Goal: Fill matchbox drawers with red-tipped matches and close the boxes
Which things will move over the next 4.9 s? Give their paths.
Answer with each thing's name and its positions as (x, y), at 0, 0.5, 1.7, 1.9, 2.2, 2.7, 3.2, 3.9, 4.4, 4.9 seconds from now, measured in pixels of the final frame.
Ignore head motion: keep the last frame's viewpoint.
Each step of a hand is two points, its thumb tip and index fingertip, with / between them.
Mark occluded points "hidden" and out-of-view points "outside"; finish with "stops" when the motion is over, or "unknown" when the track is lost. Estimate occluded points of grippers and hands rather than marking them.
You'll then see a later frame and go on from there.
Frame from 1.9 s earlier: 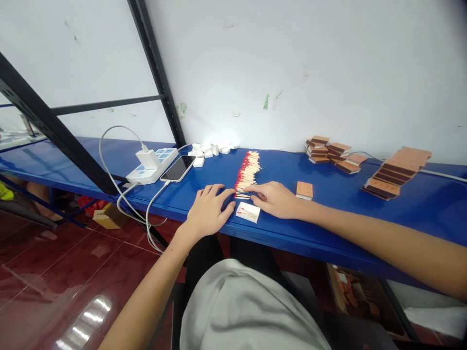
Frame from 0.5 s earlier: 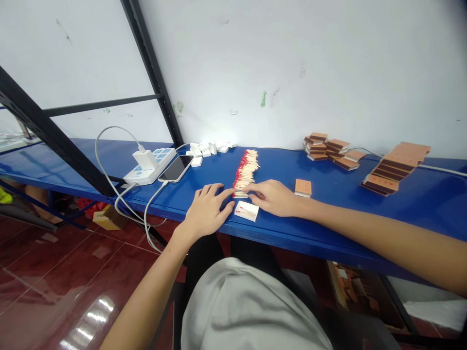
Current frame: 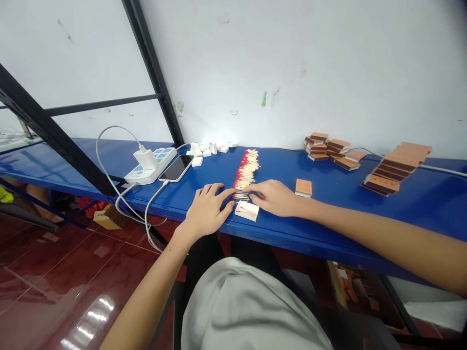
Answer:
left hand: (232, 201)/(235, 191) (232, 202)/(235, 192) (234, 203)/(236, 189) (234, 203)/(237, 189) (234, 202)/(236, 188) (234, 202)/(236, 190) (234, 202)/(236, 190) (234, 202)/(236, 191) (232, 202)/(235, 193) (224, 204)/(233, 206)
right hand: (252, 196)/(241, 193) (252, 196)/(239, 192) (252, 195)/(241, 190) (252, 195)/(241, 190) (252, 195)/(241, 190) (252, 195)/(242, 191) (252, 195)/(240, 191) (252, 195)/(240, 190) (250, 222)/(248, 205) (249, 214)/(245, 206)

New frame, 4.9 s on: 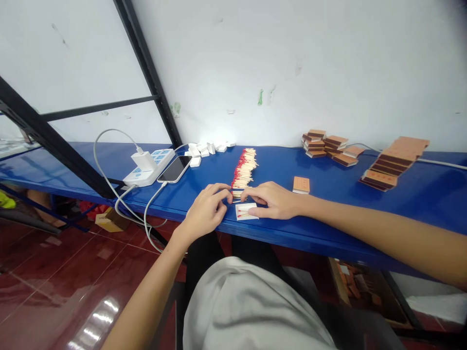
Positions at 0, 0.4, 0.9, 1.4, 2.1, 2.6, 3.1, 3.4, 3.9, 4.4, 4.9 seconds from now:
left hand: (222, 203)/(232, 205) (223, 204)/(232, 204) (224, 203)/(238, 204) (221, 204)/(234, 204) (223, 201)/(231, 194) (223, 201)/(230, 195) (224, 200)/(231, 197) (223, 201)/(231, 197) (224, 201)/(231, 196) (224, 201)/(231, 196) (232, 200)/(235, 188)
right hand: (247, 213)/(243, 205) (246, 207)/(238, 201) (246, 207)/(235, 201) (246, 207)/(234, 201) (245, 205)/(236, 199) (244, 203)/(236, 197) (245, 203)/(235, 197) (244, 203)/(236, 196) (245, 202)/(236, 194) (245, 200)/(238, 195) (245, 197)/(238, 192)

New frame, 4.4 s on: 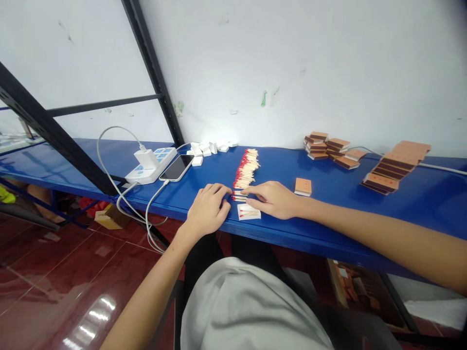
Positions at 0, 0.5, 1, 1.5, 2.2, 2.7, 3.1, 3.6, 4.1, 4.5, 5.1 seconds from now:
small bunch of red-tipped matches: (240, 196) (241, 196) (241, 200) (236, 199) (234, 199) (233, 198) (233, 197) (243, 202) (246, 203) (246, 205) (247, 207)
left hand: (226, 200)/(233, 196) (234, 199)/(237, 187) (235, 200)/(237, 197) (231, 197)/(231, 201) (227, 199)/(227, 204) (227, 200)/(227, 204) (227, 199)/(227, 202) (238, 203)/(238, 208) (239, 198)/(241, 200) (230, 203)/(246, 199) (226, 201)/(228, 204)
right hand: (247, 200)/(240, 195) (247, 197)/(240, 192) (249, 197)/(239, 192) (249, 207)/(239, 196) (249, 209)/(242, 199) (252, 219)/(249, 206) (252, 216)/(254, 206) stops

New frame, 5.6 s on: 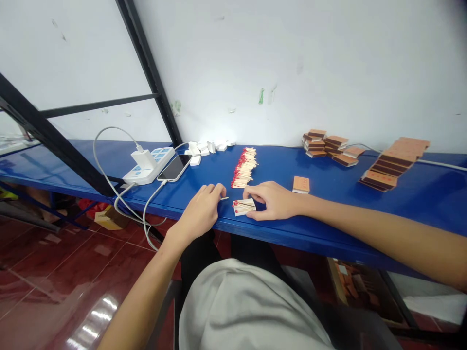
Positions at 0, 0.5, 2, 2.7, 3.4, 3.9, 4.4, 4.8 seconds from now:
left hand: (216, 197)/(223, 201) (239, 196)/(245, 196) (234, 198)/(237, 194) (229, 197)/(232, 194) (227, 200)/(235, 186) (227, 199)/(233, 187) (227, 200)/(232, 188) (227, 200)/(233, 193)
right hand: (248, 215)/(250, 205) (248, 214)/(246, 203) (247, 208)/(245, 200) (248, 208)/(246, 200) (247, 212)/(245, 199) (244, 200)/(244, 186) (245, 199)/(242, 187) (245, 200)/(239, 188)

